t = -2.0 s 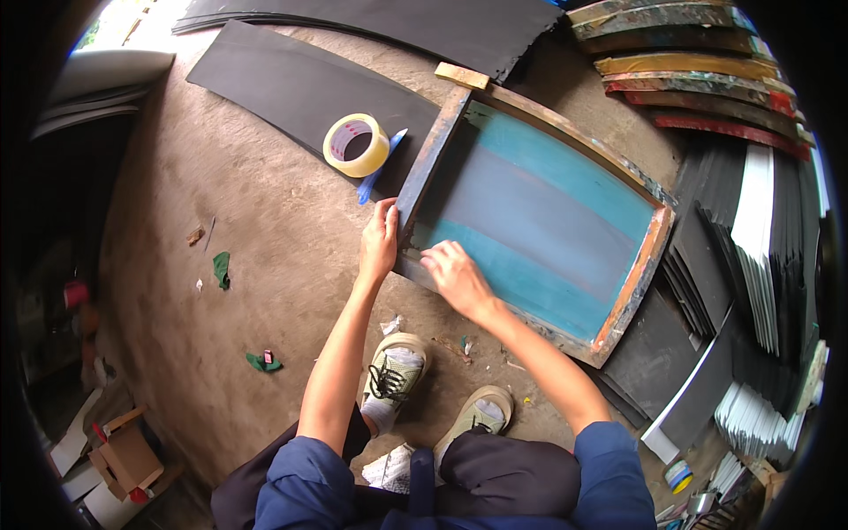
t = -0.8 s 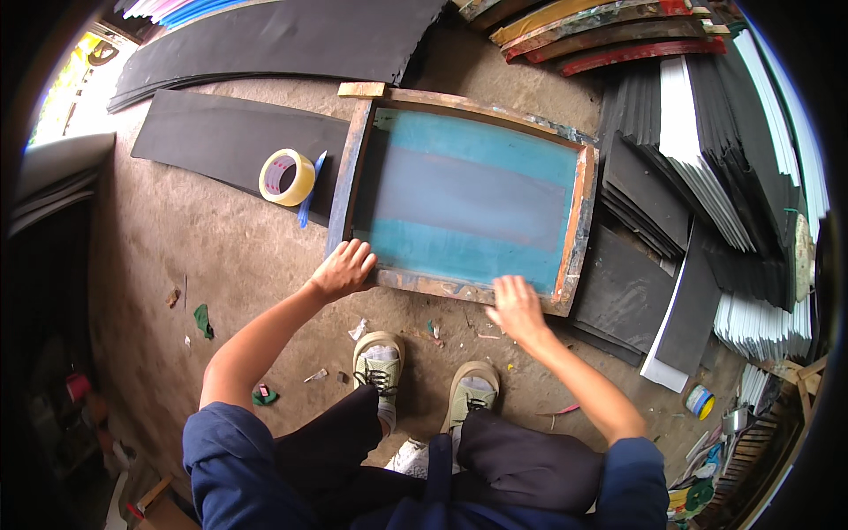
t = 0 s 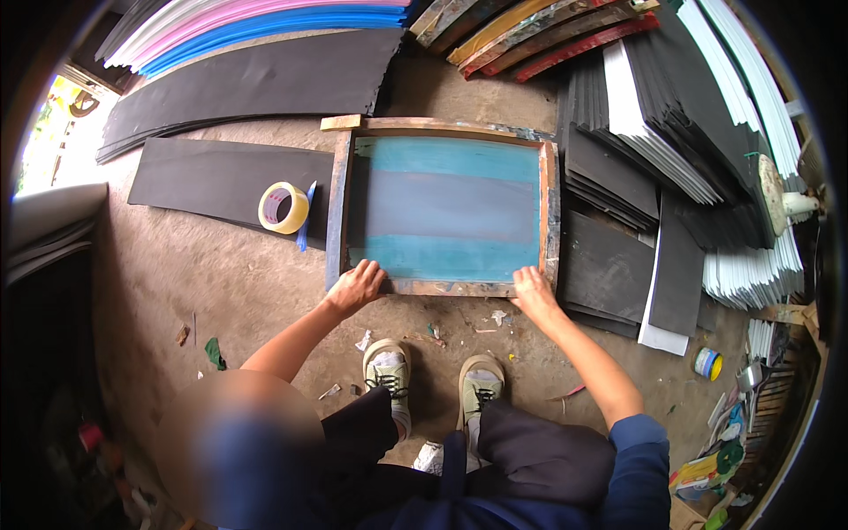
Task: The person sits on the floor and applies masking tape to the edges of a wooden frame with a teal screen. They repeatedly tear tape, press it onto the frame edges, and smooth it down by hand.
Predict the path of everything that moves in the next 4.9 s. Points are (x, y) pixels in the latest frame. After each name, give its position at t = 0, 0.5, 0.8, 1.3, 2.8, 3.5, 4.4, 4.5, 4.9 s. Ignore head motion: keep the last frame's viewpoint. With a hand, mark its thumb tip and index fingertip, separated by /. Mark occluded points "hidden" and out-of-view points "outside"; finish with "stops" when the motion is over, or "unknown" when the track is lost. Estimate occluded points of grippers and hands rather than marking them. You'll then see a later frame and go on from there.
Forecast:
left hand: (381, 294)/(380, 275) (459, 301)/(478, 275) (505, 306)/(523, 266) (357, 289)/(363, 274) (343, 296)/(330, 266) (327, 278)/(320, 252) (417, 276)/(436, 249) (411, 271)/(434, 249) (429, 265)/(454, 254)
right hand: (514, 300)/(518, 276) (504, 297)/(502, 280) (532, 292)/(532, 283) (516, 295)/(517, 280) (347, 268)/(355, 267) (392, 279)/(396, 277) (524, 287)/(528, 261) (523, 289)/(527, 263) (540, 284)/(563, 262)

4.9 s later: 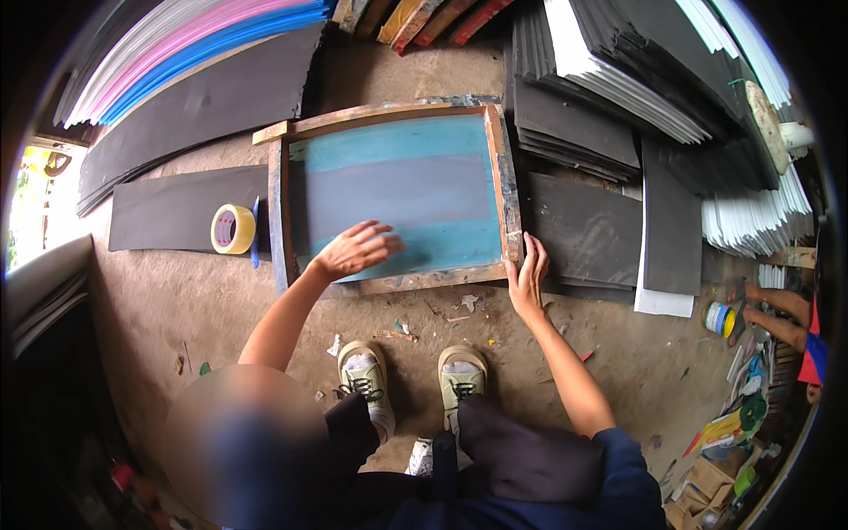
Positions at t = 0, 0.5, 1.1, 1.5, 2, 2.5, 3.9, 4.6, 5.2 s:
left hand: (382, 261)/(404, 245) (449, 265)/(477, 268) (467, 258)/(492, 267) (461, 255)/(493, 260) (437, 252)/(465, 240) (437, 267)/(469, 266) (330, 302)/(344, 275) (316, 299)/(306, 277) (262, 244)/(248, 225)
right hand: (508, 262)/(529, 234) (503, 266)/(523, 238) (506, 265)/(524, 237) (506, 267)/(524, 238) (507, 266)/(523, 238) (509, 266)/(525, 238) (471, 282)/(466, 257) (492, 261)/(488, 232) (272, 222)/(260, 206)

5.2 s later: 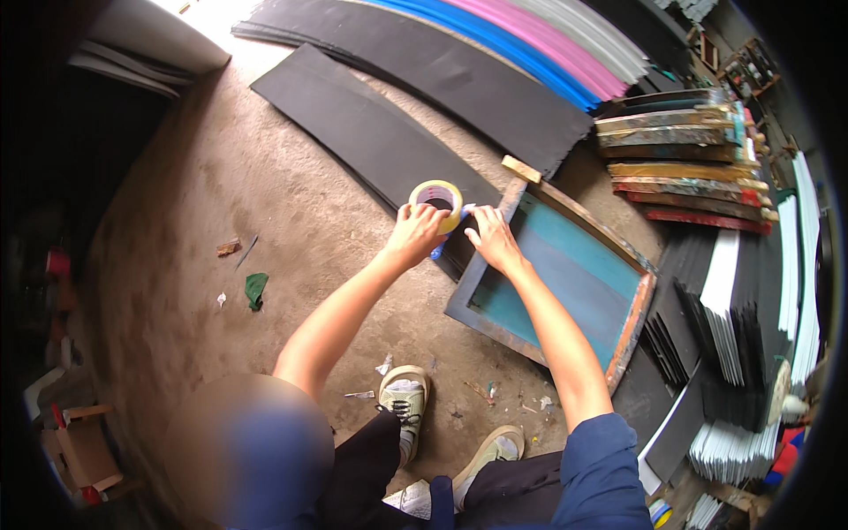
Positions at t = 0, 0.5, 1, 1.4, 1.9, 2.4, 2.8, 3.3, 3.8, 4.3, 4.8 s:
roll of clear yellowish tape: (436, 205) (459, 210) (667, 372) (693, 425) (598, 407) (496, 360) (432, 312) (402, 291) (398, 288) (411, 288) (412, 285)
left hand: (444, 238)/(448, 213) (439, 241)/(454, 223) (615, 372)/(644, 368) (664, 426)/(693, 426) (609, 414)/(588, 363) (512, 353)/(483, 312) (473, 280)/(441, 266) (429, 262)/(406, 259) (423, 259)/(395, 261) (435, 260)/(407, 260) (441, 262)/(417, 262)
right hand: (468, 230)/(471, 210) (469, 239)/(503, 177) (645, 401)/(697, 350) (700, 427)/(703, 400) (654, 367)/(654, 365) (686, 381)/(685, 380) (678, 384)/(680, 382) (600, 376)/(619, 384) (590, 371)/(610, 381) (595, 377)/(615, 387) (601, 374)/(619, 381)

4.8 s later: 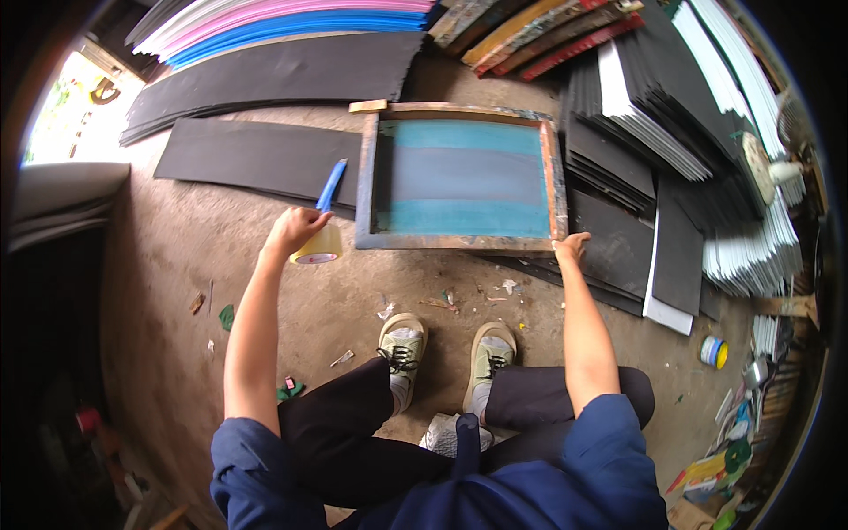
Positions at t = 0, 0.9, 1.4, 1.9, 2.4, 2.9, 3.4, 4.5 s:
roll of clear yellowish tape: (315, 242) (326, 251) (329, 251) (338, 249) (338, 249) (349, 248) (349, 251) (307, 264)
blue utility knife: (331, 185) (331, 185) (331, 185) (337, 185) (338, 187) (375, 271) (371, 274) (392, 233)
left hand: (331, 213)/(318, 225) (343, 223)/(330, 233) (341, 228)/(328, 237) (290, 218)/(291, 220) (289, 214)/(291, 214) (373, 238)/(357, 233) (373, 240)/(358, 234) (317, 239)/(312, 246)
right hand: (557, 238)/(580, 236) (414, 260)/(418, 229) (397, 287)/(395, 267) (339, 186)/(350, 171) (339, 186)/(352, 174) (377, 258)/(389, 259) (371, 259)/(384, 262) (382, 242)/(399, 226)

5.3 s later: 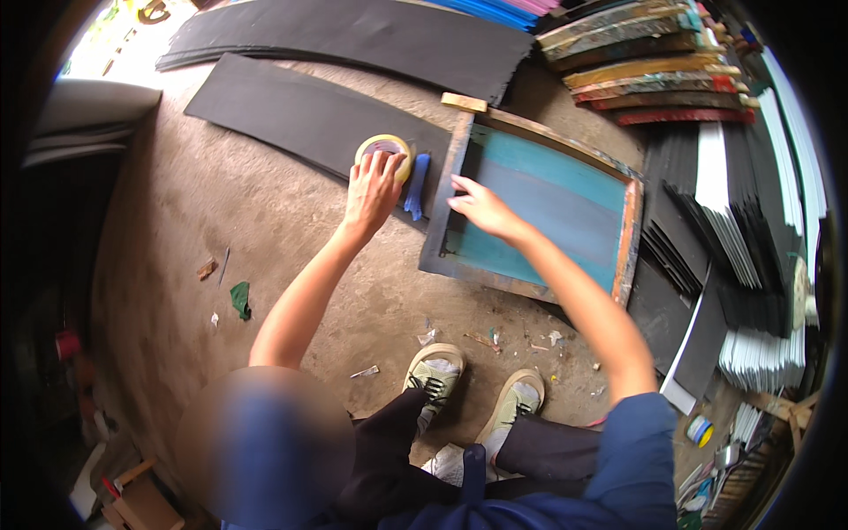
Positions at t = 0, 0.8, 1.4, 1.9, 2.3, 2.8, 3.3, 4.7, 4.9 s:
strip of clear tape: (521, 286) (543, 292) (555, 290) (584, 315) (677, 374) (739, 338) (713, 321) (715, 340) (691, 302)
left hand: (400, 182)/(403, 155) (435, 255)/(436, 247) (452, 265)/(461, 241) (456, 260)/(452, 250) (475, 242)/(485, 226) (494, 182)/(521, 110) (529, 208)/(516, 186) (504, 172)/(462, 127) (479, 160)/(436, 120)
right hand: (450, 204)/(454, 178) (610, 310)/(614, 302) (624, 322)/(628, 321) (676, 342)/(684, 341) (753, 377)/(759, 378) (775, 308)/(778, 311) (741, 298)/(746, 300) (750, 300)/(761, 297) (734, 287)/(747, 277)

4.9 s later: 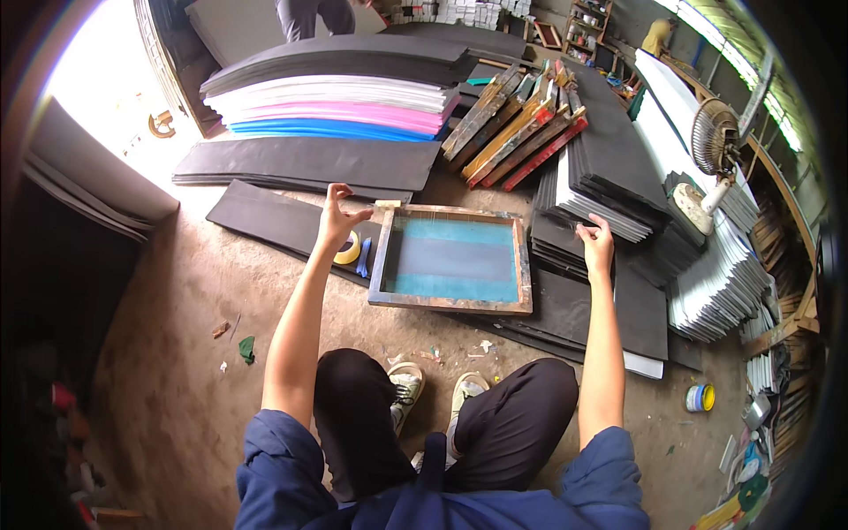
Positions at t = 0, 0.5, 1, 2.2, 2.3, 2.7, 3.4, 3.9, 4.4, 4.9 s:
strip of clear tape: (474, 220) (458, 262) (448, 294) (448, 301) (448, 303) (450, 306) (447, 308) (448, 301) (448, 302) (460, 305)
left hand: (368, 209)/(348, 196) (376, 245)/(361, 247) (376, 284)/(371, 277) (377, 295)/(380, 291) (379, 295)/(382, 291) (379, 295)/(382, 297) (374, 300)/(377, 293) (398, 301)/(402, 295) (397, 295)/(399, 296) (400, 308)/(413, 295)
right hand: (575, 227)/(585, 216) (547, 257)/(548, 260) (523, 292)/(526, 293) (522, 306)/(520, 308) (523, 308)/(521, 309) (524, 312)/(521, 309) (519, 307)/(515, 296) (502, 307)/(499, 304) (505, 306)/(502, 304) (515, 304)/(513, 303)

